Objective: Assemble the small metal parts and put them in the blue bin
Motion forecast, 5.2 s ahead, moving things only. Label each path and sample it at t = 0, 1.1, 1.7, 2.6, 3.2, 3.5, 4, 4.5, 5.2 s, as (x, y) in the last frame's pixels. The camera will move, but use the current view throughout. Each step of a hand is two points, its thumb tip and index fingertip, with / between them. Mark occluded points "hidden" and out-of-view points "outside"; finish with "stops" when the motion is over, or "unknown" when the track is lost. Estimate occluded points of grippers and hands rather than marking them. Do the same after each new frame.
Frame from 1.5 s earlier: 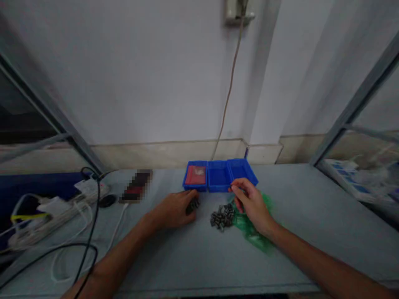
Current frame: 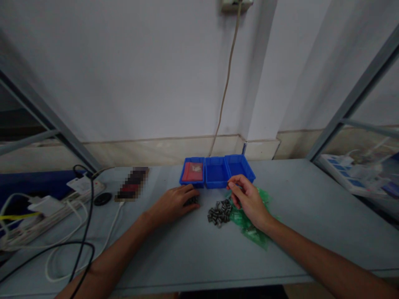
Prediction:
left hand: (199, 206)/(201, 197) (197, 207)/(199, 189) (194, 209)/(188, 196) (192, 205)/(184, 204) (187, 200)/(186, 200) (188, 198)/(187, 197) (187, 197)/(185, 198) (193, 207)/(193, 194) (196, 205)/(193, 198)
right hand: (229, 183)/(229, 184) (230, 180)/(235, 193) (228, 181)/(234, 194) (227, 184)/(227, 186) stops

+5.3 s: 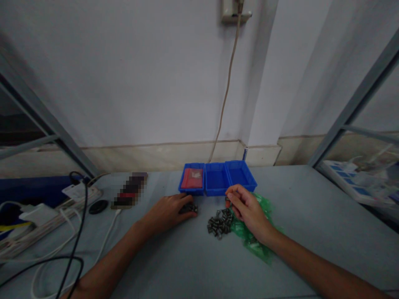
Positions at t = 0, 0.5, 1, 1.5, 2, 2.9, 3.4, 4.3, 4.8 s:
left hand: (195, 214)/(192, 206) (193, 220)/(190, 204) (187, 204)/(188, 204) (188, 205)/(194, 201) (187, 207)/(195, 203) (183, 214)/(187, 207) (184, 202)/(185, 203) (186, 210)/(190, 204) (186, 215)/(191, 203)

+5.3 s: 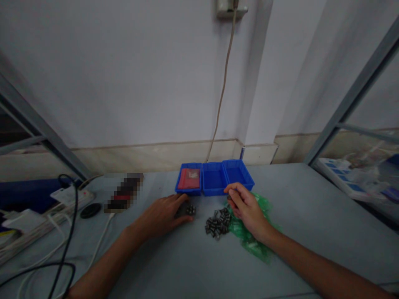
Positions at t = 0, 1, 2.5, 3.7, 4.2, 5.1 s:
small metal part: (227, 194) (223, 195) (227, 192) (226, 193) (224, 198) (232, 187)
left hand: (193, 217)/(189, 203) (181, 203)/(180, 209) stops
right hand: (228, 188)/(226, 193) (223, 195)/(222, 193) (228, 191)/(223, 191) (226, 193)/(222, 192) (222, 201)/(221, 196) (232, 185)/(230, 187)

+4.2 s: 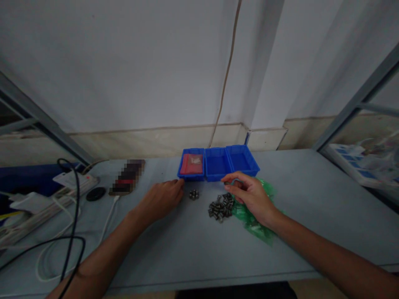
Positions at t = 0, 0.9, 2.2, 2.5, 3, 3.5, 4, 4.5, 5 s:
small metal part: (227, 184) (235, 172) hidden (225, 182) (231, 182) (229, 183) (232, 174) (228, 180) (231, 177)
right hand: (225, 186)/(223, 182) (236, 170)/(233, 172) (222, 196)/(221, 200) (228, 184)/(220, 184) (228, 183)/(229, 185) (228, 181)/(233, 183) (233, 174)/(230, 171) (226, 183)/(228, 175) (231, 176)/(228, 176)

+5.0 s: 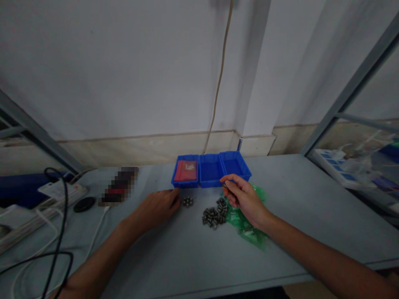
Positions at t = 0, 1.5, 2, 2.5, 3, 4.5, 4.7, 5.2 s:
right hand: (224, 182)/(221, 182) (228, 176)/(230, 191) (221, 185)/(226, 185) (224, 181)/(224, 181) (227, 180)/(225, 178) (228, 179)/(226, 180) (228, 177)/(226, 180) (219, 190)/(218, 186)

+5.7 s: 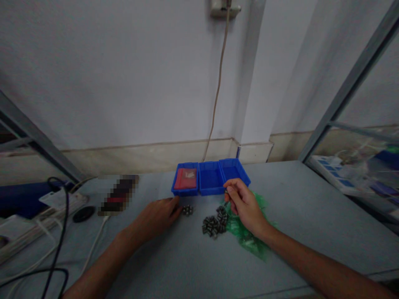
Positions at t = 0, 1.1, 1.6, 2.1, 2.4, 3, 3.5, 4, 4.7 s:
small metal part: (226, 189) (220, 196) (222, 198) (231, 186) (228, 190) (227, 188) stops
right hand: (228, 186)/(224, 188) (221, 198)/(219, 195) (225, 195)/(219, 196) (230, 188)/(231, 180) (226, 192)/(226, 185) (226, 191)/(224, 188) stops

